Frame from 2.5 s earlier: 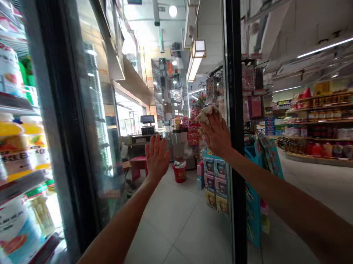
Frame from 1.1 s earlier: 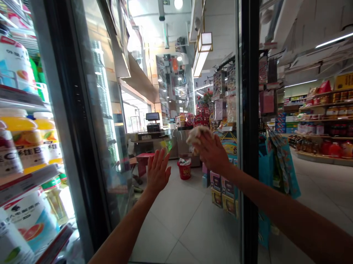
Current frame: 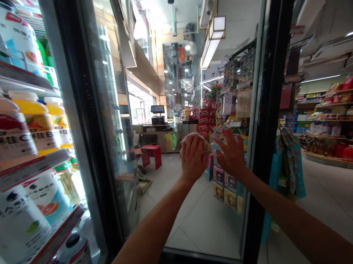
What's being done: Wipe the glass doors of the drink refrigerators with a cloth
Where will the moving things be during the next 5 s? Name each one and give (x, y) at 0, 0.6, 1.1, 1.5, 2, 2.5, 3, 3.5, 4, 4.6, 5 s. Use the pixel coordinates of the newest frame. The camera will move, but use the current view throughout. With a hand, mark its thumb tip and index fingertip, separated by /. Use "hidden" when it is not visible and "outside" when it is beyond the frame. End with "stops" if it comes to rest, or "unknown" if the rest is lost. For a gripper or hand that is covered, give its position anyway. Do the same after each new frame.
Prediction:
beige cleaning cloth: (195, 141) (180, 147) (156, 149) (124, 160) (137, 152) (144, 142) (171, 137) (201, 130) (207, 122) (189, 118) (133, 114)
left hand: (207, 154)/(205, 141) (190, 160)/(190, 147) (169, 159)/(164, 146) (131, 155)/(121, 147) (147, 158)/(143, 146) (155, 152)/(152, 140) (178, 150)/(182, 137) (203, 148)/(212, 135) (212, 140)/(221, 127) (195, 135)/(202, 122) (147, 114)/(137, 104)
right hand: (216, 151)/(211, 139) (220, 149)/(222, 134) (217, 150)/(219, 135) (215, 151)/(218, 136) (215, 151)/(218, 136) (212, 154)/(212, 139) (218, 139)/(222, 121) (222, 137)/(226, 120) (222, 137)/(227, 119) (207, 119)/(212, 99) (206, 120)/(210, 101)

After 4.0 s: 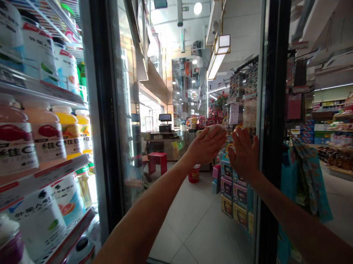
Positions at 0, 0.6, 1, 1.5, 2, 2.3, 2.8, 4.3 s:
beige cleaning cloth: (213, 133) (196, 129) (146, 125) (139, 130) (152, 126) (178, 130) (154, 134) (144, 150)
left hand: (218, 150)/(227, 138) (201, 145)/(209, 133) (158, 125)/(150, 116) (148, 124)/(139, 118) (164, 131)/(159, 121) (189, 141)/(188, 128) (167, 138)/(161, 127) (157, 154)/(151, 143)
right hand: (228, 148)/(232, 131) (213, 130)/(218, 113) (212, 131)/(216, 114) (214, 133)/(218, 116) (214, 135)/(217, 117) (214, 135)/(216, 118) (213, 136)/(215, 119) (211, 151)/(211, 135)

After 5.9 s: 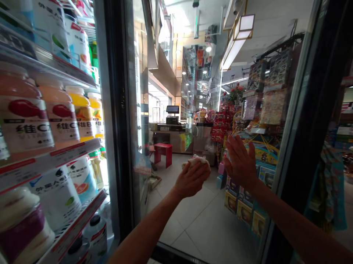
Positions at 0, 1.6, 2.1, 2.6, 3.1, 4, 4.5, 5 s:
beige cleaning cloth: (197, 165) (146, 170) (152, 162) (173, 173) (192, 171) (166, 150) (168, 135) (176, 128)
left hand: (202, 182)/(210, 173) (158, 169)/(149, 160) (164, 166)/(157, 155) (183, 184)/(184, 173) (194, 185)/(200, 176) (182, 158)/(177, 146) (186, 142)/(182, 129) (188, 140)/(187, 129)
right hand: (224, 157)/(225, 141) (223, 159)/(223, 143) (235, 165)/(237, 149) (247, 171)/(251, 155) (246, 175)/(250, 159) (246, 175)/(250, 160) (257, 176)/(265, 160) (256, 176)/(264, 159)

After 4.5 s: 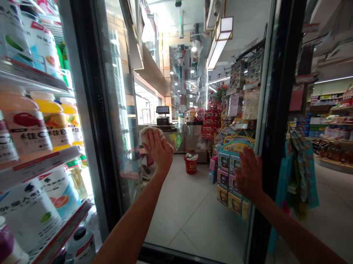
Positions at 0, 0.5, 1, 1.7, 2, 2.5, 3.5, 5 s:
beige cleaning cloth: (151, 137) (158, 130) (199, 144) (148, 126) (189, 129) (197, 127) (126, 144) (241, 79)
left hand: (170, 143)/(164, 131) (171, 141)/(169, 130) (205, 161)/(211, 150) (164, 129)/(157, 117) (194, 143)/(200, 131) (201, 143)/(209, 132) (140, 143)/(131, 131) (160, 138)/(152, 126)
right hand: (235, 169)/(240, 154) (234, 169)/(239, 153) (233, 166)/(238, 151) (231, 147)/(238, 129) (221, 140)/(227, 122) (221, 142)/(224, 124) (219, 143)/(221, 126) (226, 95)/(229, 76)

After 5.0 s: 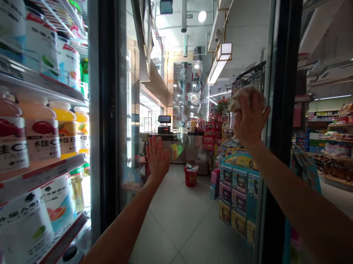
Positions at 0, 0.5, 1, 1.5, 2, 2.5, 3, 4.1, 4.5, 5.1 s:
beige cleaning cloth: (246, 99) (231, 111) (237, 143) (210, 186) (193, 188) (173, 194) (154, 202) (152, 149) (174, 173) (202, 157)
framed glass refrigerator door: (193, 125) (191, 126) (187, 127) (190, 128) (192, 129) (197, 129) (201, 128) (200, 130) (196, 127) (190, 126)
left hand: (167, 150)/(160, 137) (170, 163)/(165, 149) (174, 173)/(170, 160) unknown
right hand: (232, 112)/(235, 96) (226, 129)/(220, 117) (237, 160)/(230, 148) (219, 198)/(208, 193) (201, 200)/(191, 194) (179, 204)/(170, 199) (160, 210)/(151, 205) (158, 161)/(148, 157) (183, 179)/(173, 176) (211, 170)/(200, 165)

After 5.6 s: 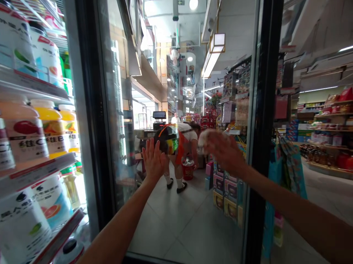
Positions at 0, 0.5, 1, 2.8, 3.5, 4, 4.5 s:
beige cleaning cloth: (207, 141) (227, 123) (214, 128) (253, 138) (310, 104) hidden hidden
framed glass refrigerator door: (179, 121) (178, 122) (178, 121) (170, 113) outside hidden hidden
left hand: (163, 153)/(159, 141) (163, 153)/(158, 142) (163, 154)/(159, 141) (192, 152)/(192, 139) unknown
right hand: (215, 154)/(205, 147) (223, 141)/(217, 130) (216, 144)/(208, 134) (254, 139)/(243, 134) unknown

